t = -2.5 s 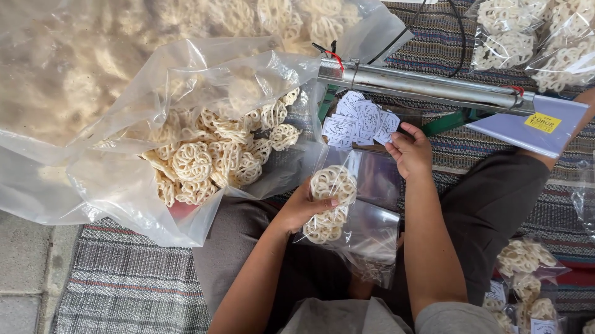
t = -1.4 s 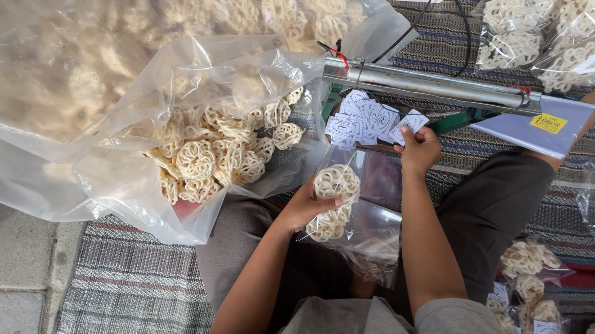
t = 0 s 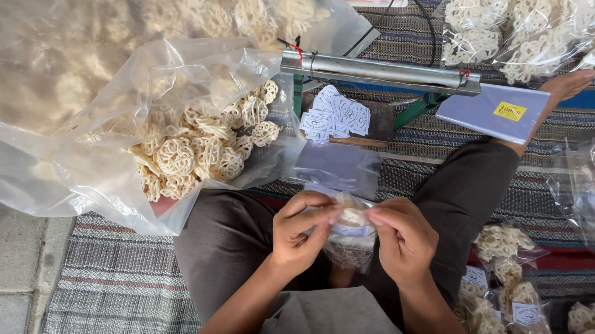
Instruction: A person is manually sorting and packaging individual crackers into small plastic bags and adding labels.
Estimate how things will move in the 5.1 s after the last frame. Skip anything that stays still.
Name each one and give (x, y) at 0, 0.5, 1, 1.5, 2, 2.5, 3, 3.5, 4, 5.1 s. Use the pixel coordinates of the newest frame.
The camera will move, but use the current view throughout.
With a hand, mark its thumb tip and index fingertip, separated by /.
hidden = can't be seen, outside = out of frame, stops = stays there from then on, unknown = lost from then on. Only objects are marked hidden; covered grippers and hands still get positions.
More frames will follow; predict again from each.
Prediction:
small clear plastic cracker bag: (351, 221) (368, 231) (365, 191) (356, 154) (351, 119) (351, 115) (350, 116) (382, 124) (397, 118) (395, 117)
white printed paper label: (351, 229) (366, 238) (361, 189) (357, 152) (351, 116) (352, 113) (351, 114) (382, 119) (396, 112) (394, 113)
left hand: (333, 221)/(341, 210) (347, 217)/(347, 204) (345, 190)/(352, 182) (335, 116)/(332, 119) (321, 80)/(323, 85) (322, 77)/(323, 81) (321, 78)/(322, 82) (350, 86)/(353, 86) (363, 82)/(366, 81) (361, 83)/(365, 83)
right hand: (370, 215)/(373, 212) (420, 213)/(428, 211) (390, 191)/(392, 179) (404, 126)/(402, 135) (399, 92)/(397, 103) (403, 91)/(400, 99) (400, 90)/(398, 97) (437, 98)/(434, 99) (449, 88)/(444, 91) (445, 87)/(441, 91)

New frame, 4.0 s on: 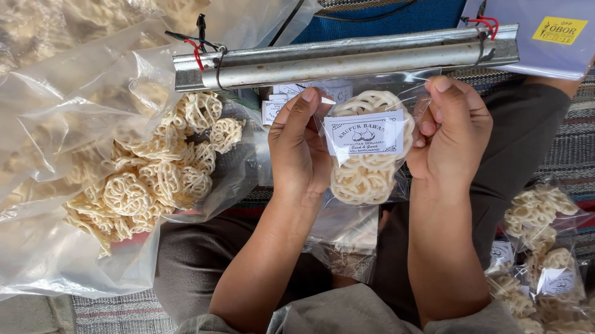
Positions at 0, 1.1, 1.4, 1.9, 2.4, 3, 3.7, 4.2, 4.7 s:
small clear plastic cracker bag: (366, 145) (362, 146) (362, 166) (339, 298) outside hidden hidden hidden hidden
white printed paper label: (364, 135) (360, 139) (353, 195) (338, 304) outside hidden hidden hidden hidden
small clear plastic cracker bag: hidden hidden hidden hidden hidden (325, 169) (294, 263) (257, 256) (261, 253)
left hand: (305, 99)/(311, 95) (301, 104)/(308, 101) (333, 175)/(327, 177) (251, 301)/(263, 298) outside (329, 177)/(311, 168) (274, 242)/(298, 245) (249, 250)/(246, 248) (277, 229)/(277, 227)
right hand: (447, 83)/(441, 86) (440, 84)/(436, 88) (365, 187)/(405, 144) outside/(385, 230) outside/(406, 291) outside (311, 254)/(299, 220) (276, 226)/(264, 209) (134, 199)/(91, 228)

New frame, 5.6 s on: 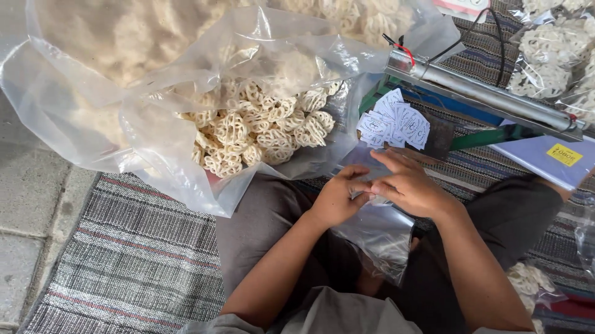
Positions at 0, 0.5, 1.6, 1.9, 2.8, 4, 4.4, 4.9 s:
small clear plastic cracker bag: (374, 209) (364, 228) (448, 250) (464, 250) (412, 223) (355, 189) (357, 198) (389, 209)
white printed paper label: hidden hidden hidden hidden hidden (408, 144) (422, 140) (440, 179)
round white lattice cracker: (319, 124) (305, 131) (465, 224) (461, 212) (413, 214) (354, 165) (355, 176) (388, 198)
left hand: (373, 195)/(375, 191) (364, 213)/(362, 210) (448, 245)/(455, 250) (462, 249)/(473, 254) (404, 254)/(404, 186) (341, 204)/(348, 171) (343, 213)/(350, 186) (383, 239)/(384, 186)
right hand: (371, 187)/(373, 190) (298, 145)/(313, 113) (479, 239)/(478, 216) (473, 222)/(480, 201) (440, 216)/(432, 209) (408, 152)/(419, 143) (424, 147)/(426, 147) (443, 185)/(446, 192)

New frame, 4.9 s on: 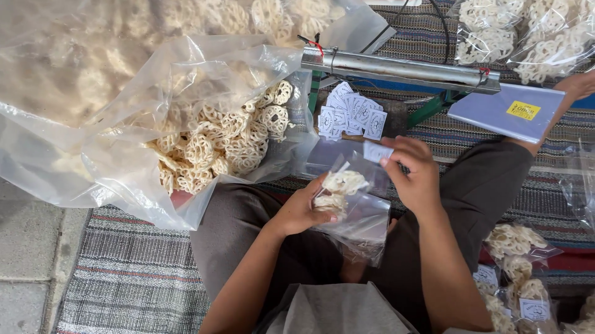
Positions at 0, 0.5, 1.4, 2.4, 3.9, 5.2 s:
small clear plastic cracker bag: (340, 190) (337, 190) (337, 180) (357, 222) (388, 180) (392, 186)
white printed paper label: (377, 153) (377, 204) (402, 181) hidden hidden hidden
left hand: (339, 219)/(333, 170) (319, 190)/(325, 165) (327, 193)/(315, 159) (351, 241)/(361, 200) (365, 184)/(365, 173) (380, 187)/(385, 177)
right hand: (381, 158)/(386, 164) (376, 216)/(375, 214) (406, 188)/(401, 182) (357, 213)/(368, 214) (433, 185)/(443, 166) (419, 186)/(423, 174)

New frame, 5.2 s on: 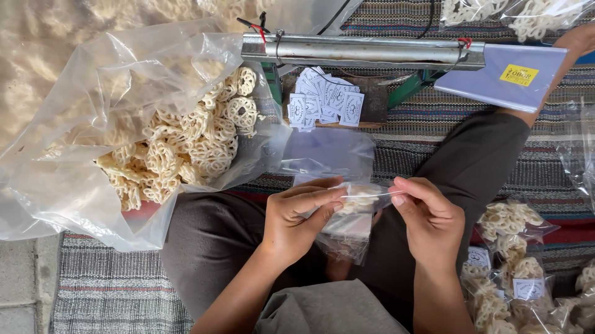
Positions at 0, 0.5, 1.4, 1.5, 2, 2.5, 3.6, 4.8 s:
small clear plastic cracker bag: (359, 199) (373, 155) (384, 117) (385, 117) (384, 116) (355, 117) (332, 119) (313, 247)
white printed paper label: hidden (386, 130) (393, 108) (394, 107) (395, 106) (369, 113) hidden hidden
left hand: (343, 203)/(347, 194) (350, 125)/(352, 121) (350, 70)/(350, 73) (350, 69)/(350, 72) (351, 69)/(351, 72) (317, 71)/(318, 74) (294, 67)/(296, 70) (226, 256)/(246, 230)
right hand: (393, 195)/(397, 181) (427, 124)/(427, 136) (444, 75)/(443, 88) (445, 74)/(443, 86) (446, 71)/(441, 83) (413, 77)/(409, 85) (388, 76)/(382, 83) (325, 275)/(353, 195)

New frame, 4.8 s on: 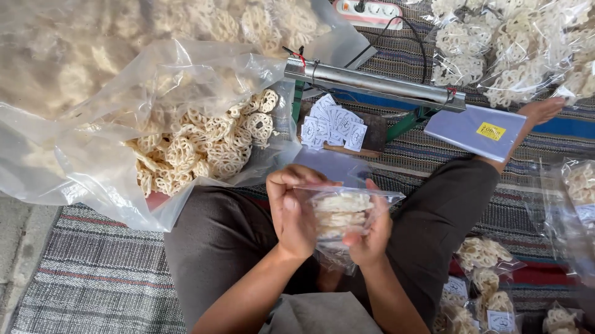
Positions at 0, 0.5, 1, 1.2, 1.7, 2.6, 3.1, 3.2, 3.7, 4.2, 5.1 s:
small clear plastic cracker bag: (342, 213) (365, 214) hidden hidden hidden hidden hidden hidden hidden hidden hidden
small clear plastic cracker bag: hidden hidden (335, 178) (336, 180) (328, 208) (305, 203) (298, 197) (303, 200) (294, 188) (292, 187) (295, 180)
round white lattice cracker: (259, 125) (259, 125) (259, 125) (259, 125) (259, 125) (259, 125) (259, 125) (265, 119) (287, 152) (311, 174) hidden
left hand: (288, 198)/(298, 186) (370, 248)/(364, 186) (340, 189)/(330, 175) (334, 179)/(334, 180) (318, 194)/(329, 181) (306, 181)/(296, 176) (291, 188)/(291, 189) (293, 187)/(291, 189) (285, 174)/(288, 174) (285, 176)/(288, 172) (290, 181)/(292, 176)
right hand: (345, 246)/(369, 186) (390, 244)/(401, 204) (581, 266)/(547, 211) (489, 231)/(457, 200) (336, 195)/(333, 172) (313, 181)/(309, 184) (254, 146)/(244, 131) (236, 146)/(214, 123) (272, 145)/(265, 119) (293, 159)/(294, 167) (299, 151)/(288, 151)

